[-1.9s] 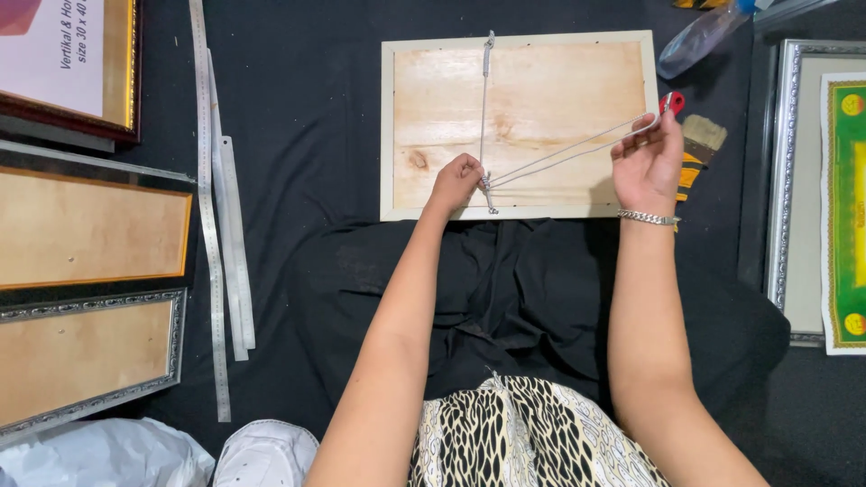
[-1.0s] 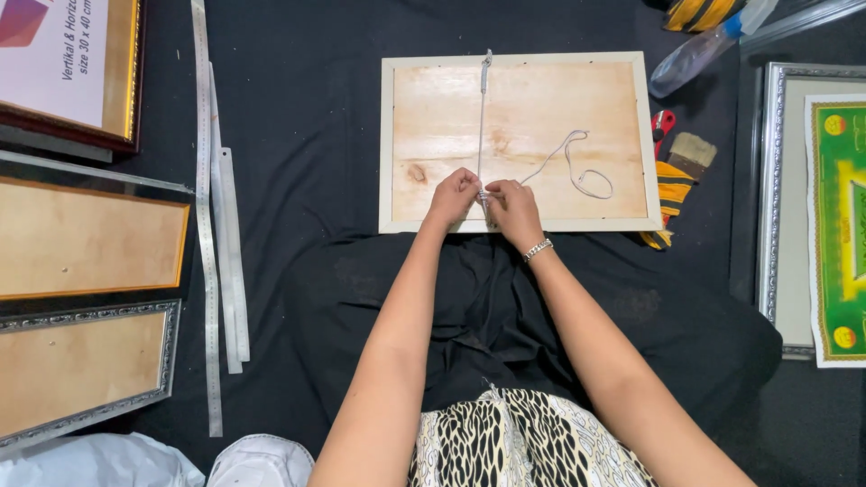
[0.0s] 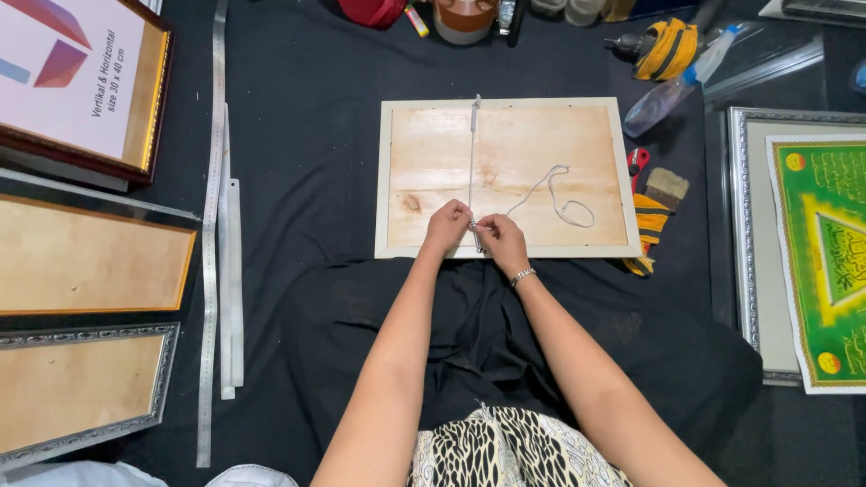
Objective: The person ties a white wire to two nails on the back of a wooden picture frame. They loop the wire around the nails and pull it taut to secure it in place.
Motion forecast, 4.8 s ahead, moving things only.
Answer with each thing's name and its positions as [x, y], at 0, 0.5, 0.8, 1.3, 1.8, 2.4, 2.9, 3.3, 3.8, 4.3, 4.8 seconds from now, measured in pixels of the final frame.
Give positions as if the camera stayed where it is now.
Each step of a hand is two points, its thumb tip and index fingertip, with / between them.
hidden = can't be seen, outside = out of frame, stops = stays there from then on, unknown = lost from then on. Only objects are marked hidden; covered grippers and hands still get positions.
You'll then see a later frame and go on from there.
left hand: [470, 214]/[471, 215] [471, 217]/[471, 218] [473, 218]/[473, 218] [473, 217]/[474, 216] [478, 216]/[477, 217] [479, 224]/[475, 219] [479, 230]/[475, 220] stops

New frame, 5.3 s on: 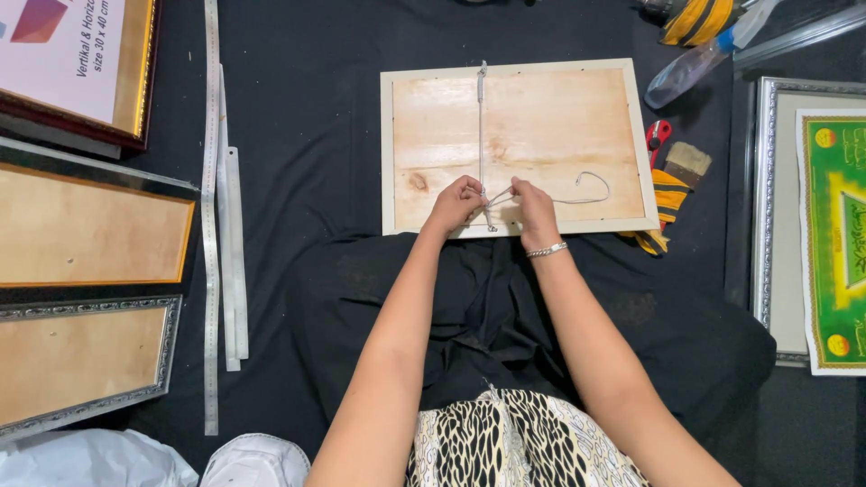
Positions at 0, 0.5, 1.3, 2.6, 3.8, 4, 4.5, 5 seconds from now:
right hand: [516, 179]/[512, 190] [611, 118]/[605, 133] [490, 209]/[487, 200] [489, 203]/[494, 204] [484, 209]/[488, 211] [486, 211]/[493, 209] [486, 204]/[488, 209] [481, 211]/[485, 214]

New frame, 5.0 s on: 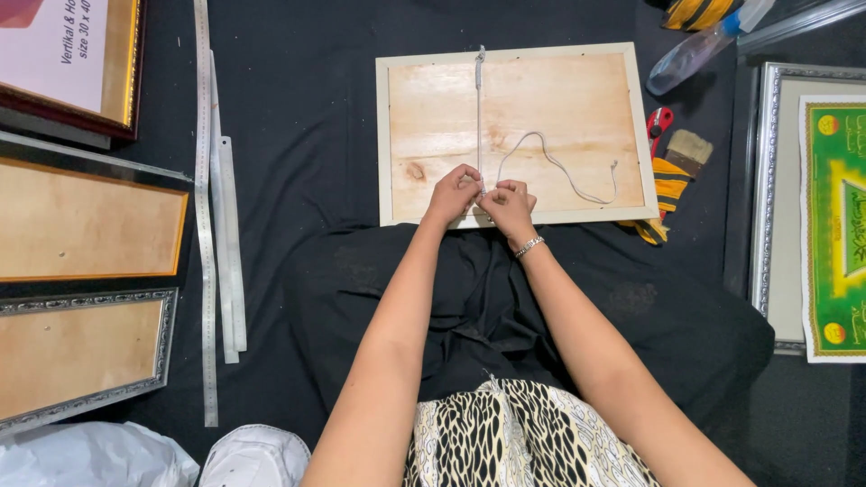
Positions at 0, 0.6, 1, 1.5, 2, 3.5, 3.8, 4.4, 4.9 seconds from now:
right hand: [479, 202]/[483, 206] [481, 202]/[488, 206] [580, 154]/[573, 168] [581, 131]/[574, 137] [624, 103]/[619, 92] [486, 198]/[489, 199] [491, 198]/[486, 197] [476, 204]/[485, 204] [488, 201]/[494, 201]

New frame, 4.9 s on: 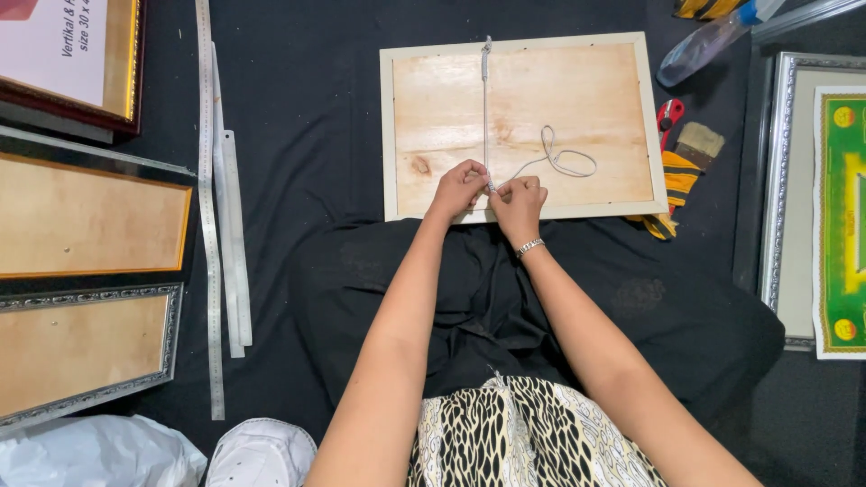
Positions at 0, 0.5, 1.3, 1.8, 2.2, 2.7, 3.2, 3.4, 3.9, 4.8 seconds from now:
right hand: [492, 196]/[499, 195] [502, 178]/[501, 186] [539, 150]/[540, 163] [578, 113]/[576, 124] [627, 86]/[625, 96] [490, 193]/[488, 183] [492, 191]/[497, 190] stops

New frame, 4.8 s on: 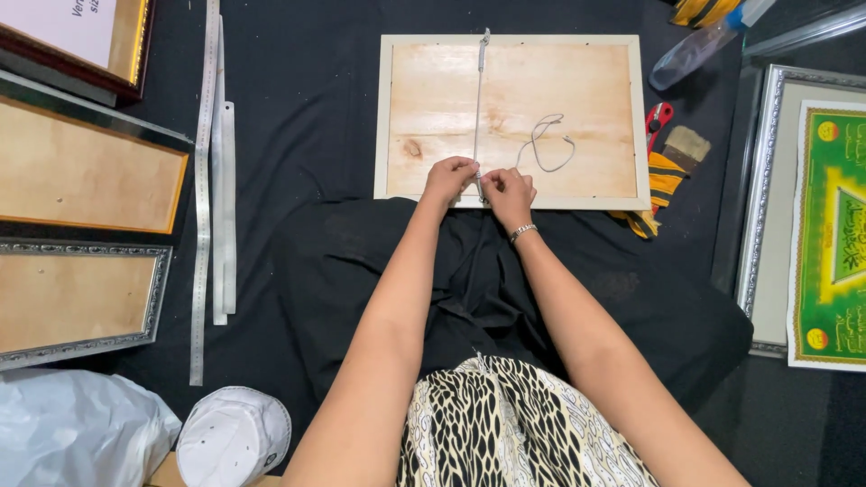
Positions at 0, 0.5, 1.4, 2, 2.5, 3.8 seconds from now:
right hand: [482, 180]/[486, 182] [478, 188]/[483, 188] [486, 187]/[495, 189] [506, 164]/[503, 174] [524, 133]/[524, 150] [486, 176]/[486, 174]

